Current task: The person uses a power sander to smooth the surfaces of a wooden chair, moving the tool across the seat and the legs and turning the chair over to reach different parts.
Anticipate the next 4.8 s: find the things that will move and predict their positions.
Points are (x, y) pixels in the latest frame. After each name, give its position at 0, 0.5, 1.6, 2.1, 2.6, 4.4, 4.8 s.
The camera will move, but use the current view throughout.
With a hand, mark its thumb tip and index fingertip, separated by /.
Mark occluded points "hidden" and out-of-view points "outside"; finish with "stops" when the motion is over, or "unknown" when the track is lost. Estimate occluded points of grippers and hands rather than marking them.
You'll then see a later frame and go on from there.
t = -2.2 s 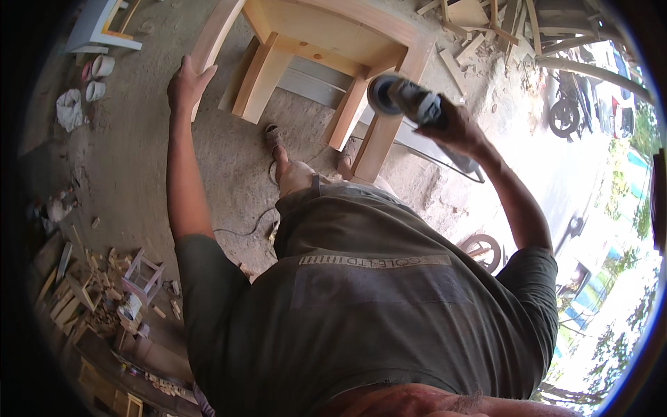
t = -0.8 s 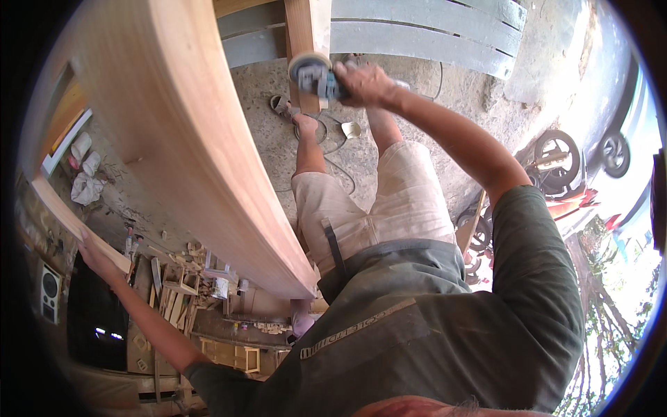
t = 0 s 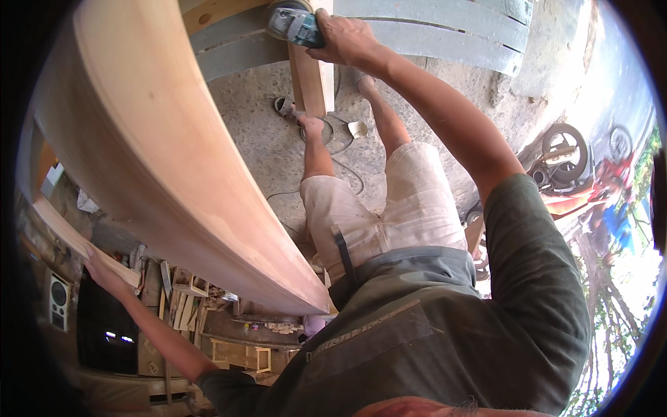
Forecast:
power sander: (311, 29) (329, 27) (357, 126) (341, 34) (338, 73) (158, 82) (169, 61)
unpainted wooden chair: (162, 125) (170, 128) hidden hidden (110, 172) (93, 213) (88, 213)
right hand: (310, 50)/(323, 24) (332, 49)/(343, 22) (362, 131)/(352, 105) (338, 61)/(353, 32) (341, 92)/(345, 67) (164, 100)/(164, 70) (172, 79)/(176, 48)

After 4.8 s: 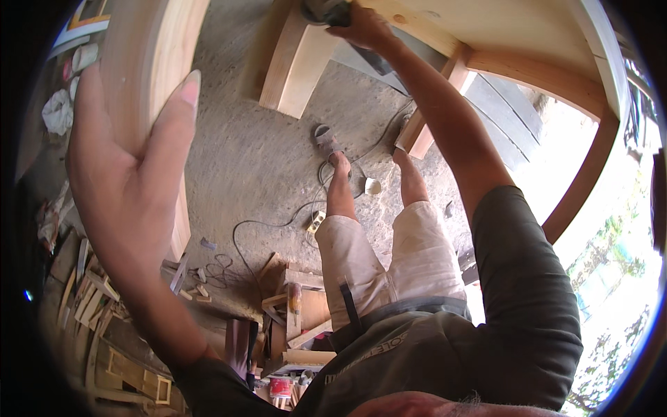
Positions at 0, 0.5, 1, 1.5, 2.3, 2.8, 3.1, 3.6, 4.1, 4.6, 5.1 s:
power sander: (338, 15) (289, 108) (315, 62) (319, 56) (321, 18) (295, 62) (279, 121) (365, 213) (577, 342) (569, 324) (584, 287)
unpainted wooden chair: (490, 36) (452, 33) (396, 51) (391, 49) (472, 24) (450, 3) outside (476, 4) (479, 2) (651, 202) hidden
left hand: (187, 91)/(150, 73) (191, 89)/(156, 57) (198, 76)/(159, 51) (191, 77)/(153, 52) (191, 80)/(152, 64) (196, 82)/(143, 83) (203, 65)/(144, 74) (239, 14)/(182, 7) unknown
right hand: (328, 32)/(348, 12) (297, 128)/(297, 97) (306, 82)/(320, 52) (310, 74)/(325, 46) (313, 38)/(335, 16) (289, 81)/(306, 55) (286, 142)/(288, 109) (346, 242)/(387, 205) (559, 354)/(577, 332) (576, 324)/(570, 317) (590, 287)/(582, 282)

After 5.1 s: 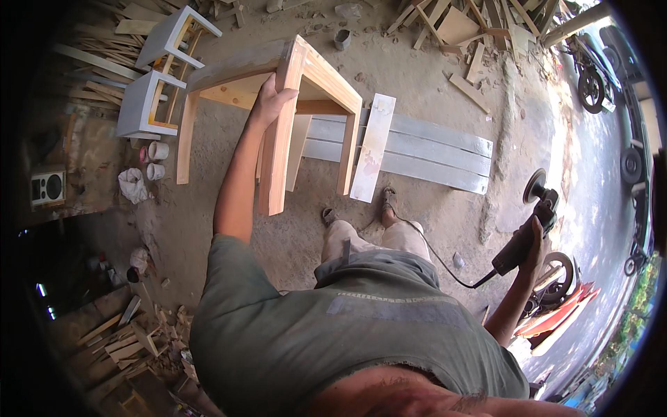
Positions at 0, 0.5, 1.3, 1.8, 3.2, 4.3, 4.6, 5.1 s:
power sander: (535, 224) (530, 196) (407, 126) (401, 187) (397, 231) (346, 76) (280, 58) (226, 139)
unpainted wooden chair: (279, 99) (311, 108) (325, 122) (325, 122) (325, 122) (291, 119) (275, 122) (285, 134)
left hand: (294, 92)/(293, 77) (373, 118)/(361, 103) (336, 270)/(322, 268) (359, 275)/(366, 279) (280, 225)/(292, 217) (371, 208)/(373, 192) (364, 214)/(367, 203) (370, 207)/(374, 198)
right hand: (537, 218)/(531, 223) (530, 187)/(527, 190) (405, 147)/(411, 121) (409, 206)/(405, 176) (411, 241)/(399, 211) (330, 86)/(350, 68) (261, 68)/(275, 54) (223, 153)/(225, 133)

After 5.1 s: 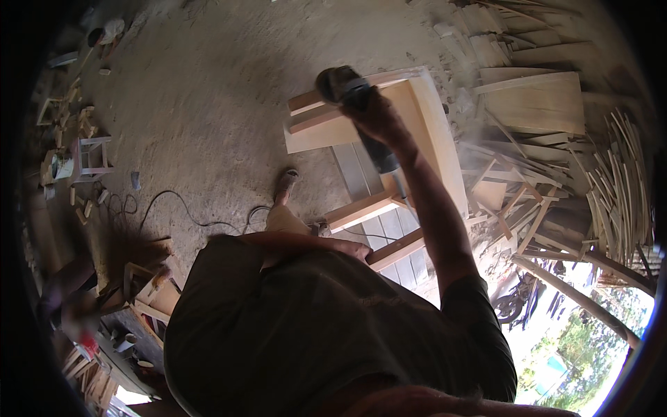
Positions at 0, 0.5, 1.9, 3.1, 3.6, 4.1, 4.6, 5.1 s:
power sander: (357, 102) (378, 103) (417, 97) (453, 184) (452, 178) (431, 107) (453, 230) (421, 114)
unpainted wooden chair: (386, 162) (384, 153) (382, 149) (401, 152) stops
left hand: (374, 275)/(369, 261) (373, 272)/(367, 262) (375, 275)/(370, 265) (340, 77)/(324, 78) (345, 82)/(330, 87) (347, 79)/(330, 83) (349, 88)/(330, 88) (350, 85)/(331, 90)
right hand: (343, 109)/(360, 94) (360, 110)/(379, 98) (402, 95)/(411, 91) (452, 168)/(456, 183) (452, 160)/(452, 176) (424, 90)/(438, 106) (457, 218)/(455, 229) (413, 95)/(424, 111)

